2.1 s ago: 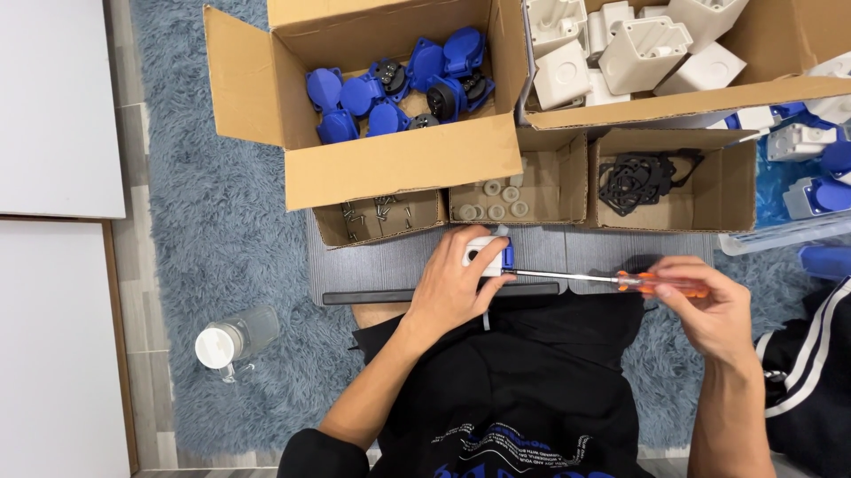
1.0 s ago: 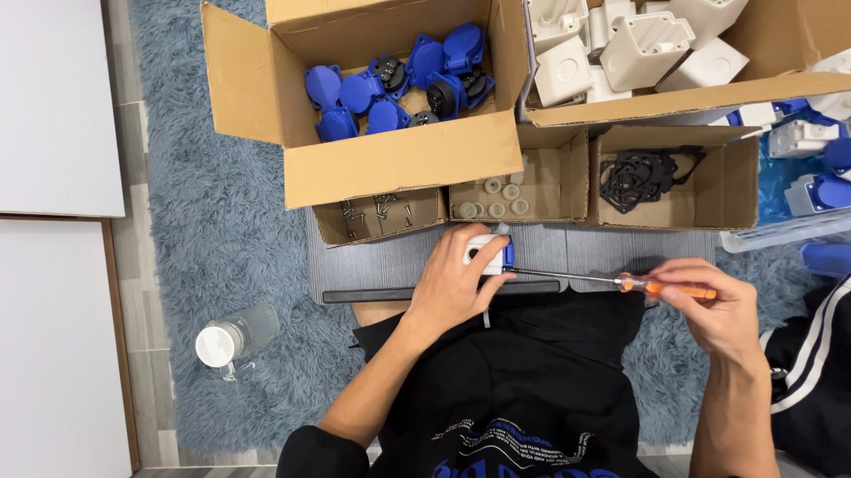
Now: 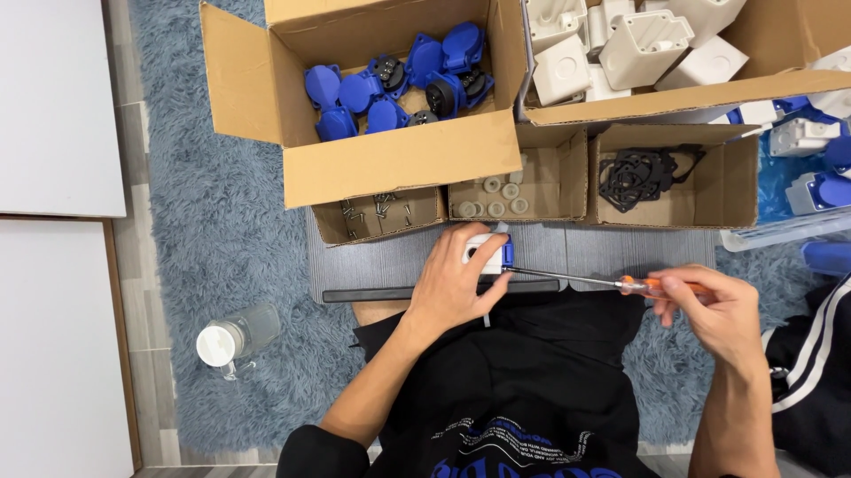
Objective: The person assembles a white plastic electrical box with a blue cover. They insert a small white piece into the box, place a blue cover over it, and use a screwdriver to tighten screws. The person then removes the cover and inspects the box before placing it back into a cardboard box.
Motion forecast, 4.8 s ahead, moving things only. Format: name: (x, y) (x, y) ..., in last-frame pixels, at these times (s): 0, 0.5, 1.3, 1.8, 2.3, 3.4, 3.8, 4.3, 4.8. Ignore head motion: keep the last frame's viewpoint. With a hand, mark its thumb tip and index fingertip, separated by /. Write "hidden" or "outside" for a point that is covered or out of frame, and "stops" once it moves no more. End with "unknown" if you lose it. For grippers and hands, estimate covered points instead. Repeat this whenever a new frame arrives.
orange-handled screwdriver: (625, 284) (623, 282) (626, 281) (625, 280) (632, 286) (645, 273) (643, 275) (635, 278) (629, 282)
left hand: (508, 272)/(502, 237) (502, 270)/(500, 231) (501, 271)/(498, 232) (501, 270)/(497, 232) (506, 271)/(508, 259) (512, 281)/(489, 236) (515, 292)/(496, 251) (515, 294)/(500, 252) (514, 295)/(505, 260)
right hand: (665, 280)/(652, 277) (664, 282)/(651, 271) (661, 294)/(659, 277) (662, 292)/(658, 278) (674, 306)/(675, 284) (711, 284)/(716, 270) (706, 285)/(710, 272) (696, 285)/(697, 274) (683, 284)/(682, 273)

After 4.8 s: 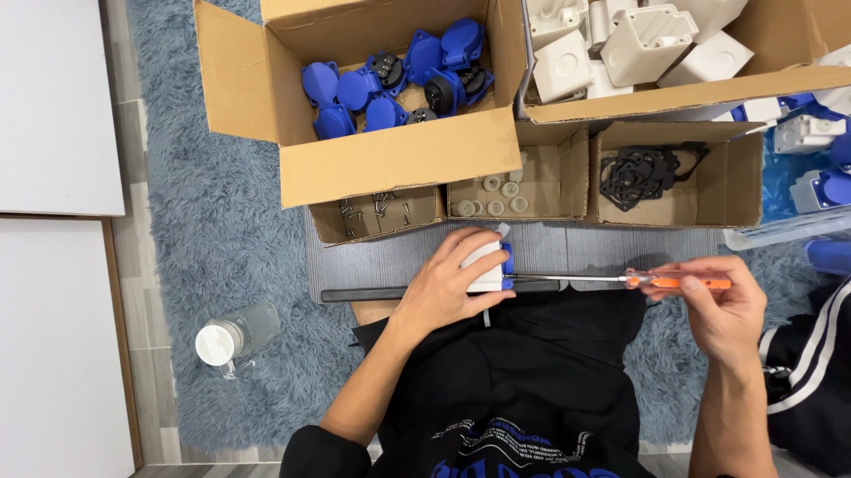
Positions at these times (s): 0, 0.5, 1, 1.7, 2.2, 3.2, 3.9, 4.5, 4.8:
right hand: (685, 280)/(684, 269) (664, 301)/(675, 279) (665, 290)/(657, 278) (658, 301)/(662, 279) (657, 304)/(664, 278) (659, 302)/(664, 277) (665, 281)/(653, 277) (659, 297)/(662, 279) (661, 289)/(654, 273)

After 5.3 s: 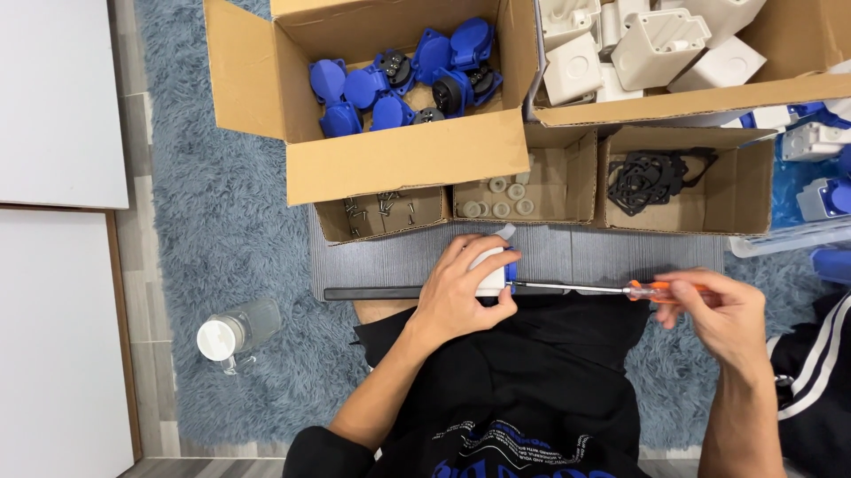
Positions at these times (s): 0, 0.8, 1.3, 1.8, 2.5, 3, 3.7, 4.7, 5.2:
orange-handled screwdriver: (630, 291) (641, 293) (660, 287) (649, 281) (643, 291) (634, 293) (629, 294) (623, 296) (621, 298)
left hand: (504, 287)/(516, 256) (515, 280)/(520, 274) (411, 225)/(405, 230) (510, 303)/(490, 245) (506, 280)/(493, 265) (504, 285)/(499, 275) (502, 286)/(504, 274) stops
right hand: (670, 288)/(660, 278) (677, 310)/(677, 289) (702, 303)/(698, 280) (717, 297)/(710, 280) (710, 304)/(701, 287) (696, 305)/(689, 289) (691, 302)/(680, 286) (668, 311)/(664, 288) (668, 299)/(649, 287)

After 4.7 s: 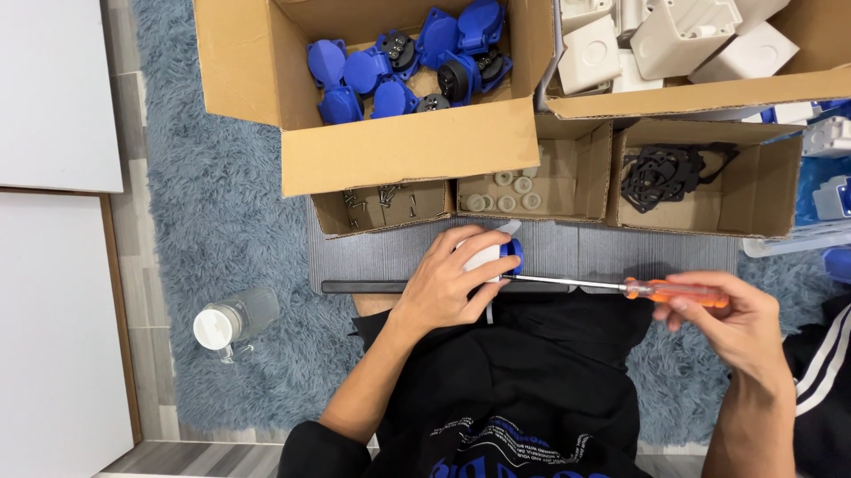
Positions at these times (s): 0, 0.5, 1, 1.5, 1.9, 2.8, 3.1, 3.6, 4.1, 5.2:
right hand: (675, 304)/(671, 280) (675, 292)/(656, 280) (674, 286)/(661, 276) (678, 285)/(658, 278) (662, 311)/(671, 279) (665, 296)/(664, 281) (662, 290)/(653, 275) (662, 299)/(666, 284) (666, 299)/(671, 284) (661, 294)/(660, 281)

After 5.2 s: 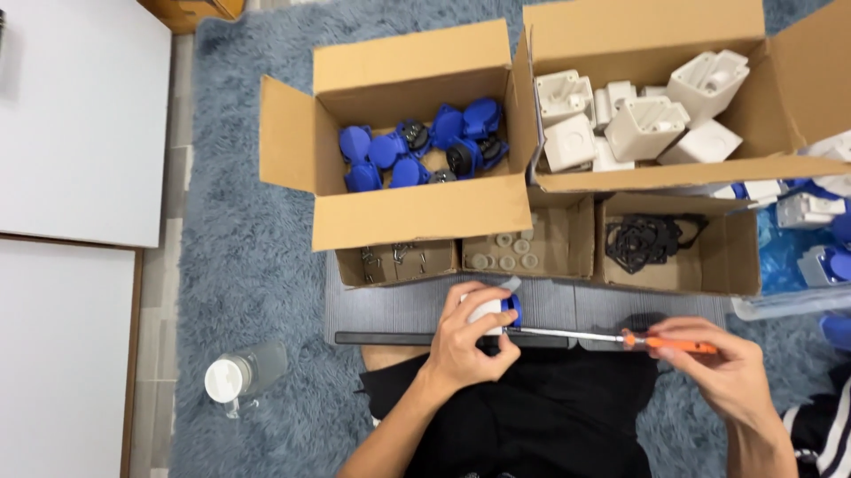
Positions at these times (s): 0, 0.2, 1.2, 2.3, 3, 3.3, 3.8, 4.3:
orange-handled screwdriver: (625, 340) (624, 337) (622, 338) (618, 329) (620, 320) (627, 315) (624, 309) (651, 299)
white electrical box with blue cover: (493, 315) (493, 315) (494, 315) (496, 314) (496, 309) (497, 303) (485, 296) (488, 286)
left hand: (502, 331)/(513, 318) (504, 332)/(513, 318) (506, 334)/(515, 320) (510, 329)/(516, 315) (512, 325)/(517, 311) (514, 316)/(518, 305) (511, 308)/(512, 305) (422, 243)/(415, 244)
right hand: (661, 355)/(659, 342) (665, 347)/(653, 333) (664, 339)/(649, 331) (661, 329)/(643, 317) (646, 339)/(641, 314) (657, 326)/(647, 309) (660, 324)/(652, 312) (696, 324)/(689, 296)

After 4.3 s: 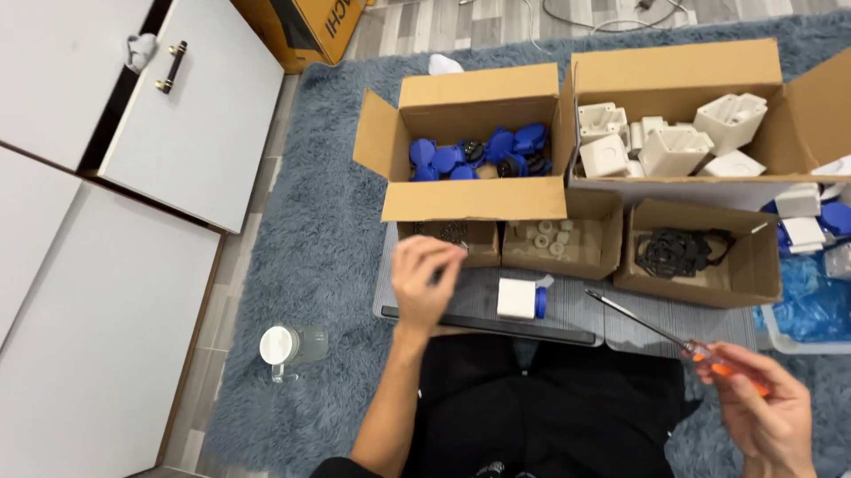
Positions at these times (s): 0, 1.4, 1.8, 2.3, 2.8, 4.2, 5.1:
orange-handled screwdriver: (687, 348) (693, 352) (679, 351) (670, 348) (663, 350) (661, 347) (658, 354)
white electrical box with blue cover: (521, 299) (544, 299) stops
left hand: (466, 254)/(460, 252) (560, 320)/(554, 299) (555, 316)/(557, 302) stops
right hand: (735, 378)/(728, 348) (761, 361)/(762, 357) (741, 361)/(743, 355) (728, 355)/(729, 352) (703, 365)/(705, 352) (690, 377)/(696, 351) (700, 356)/(689, 354)

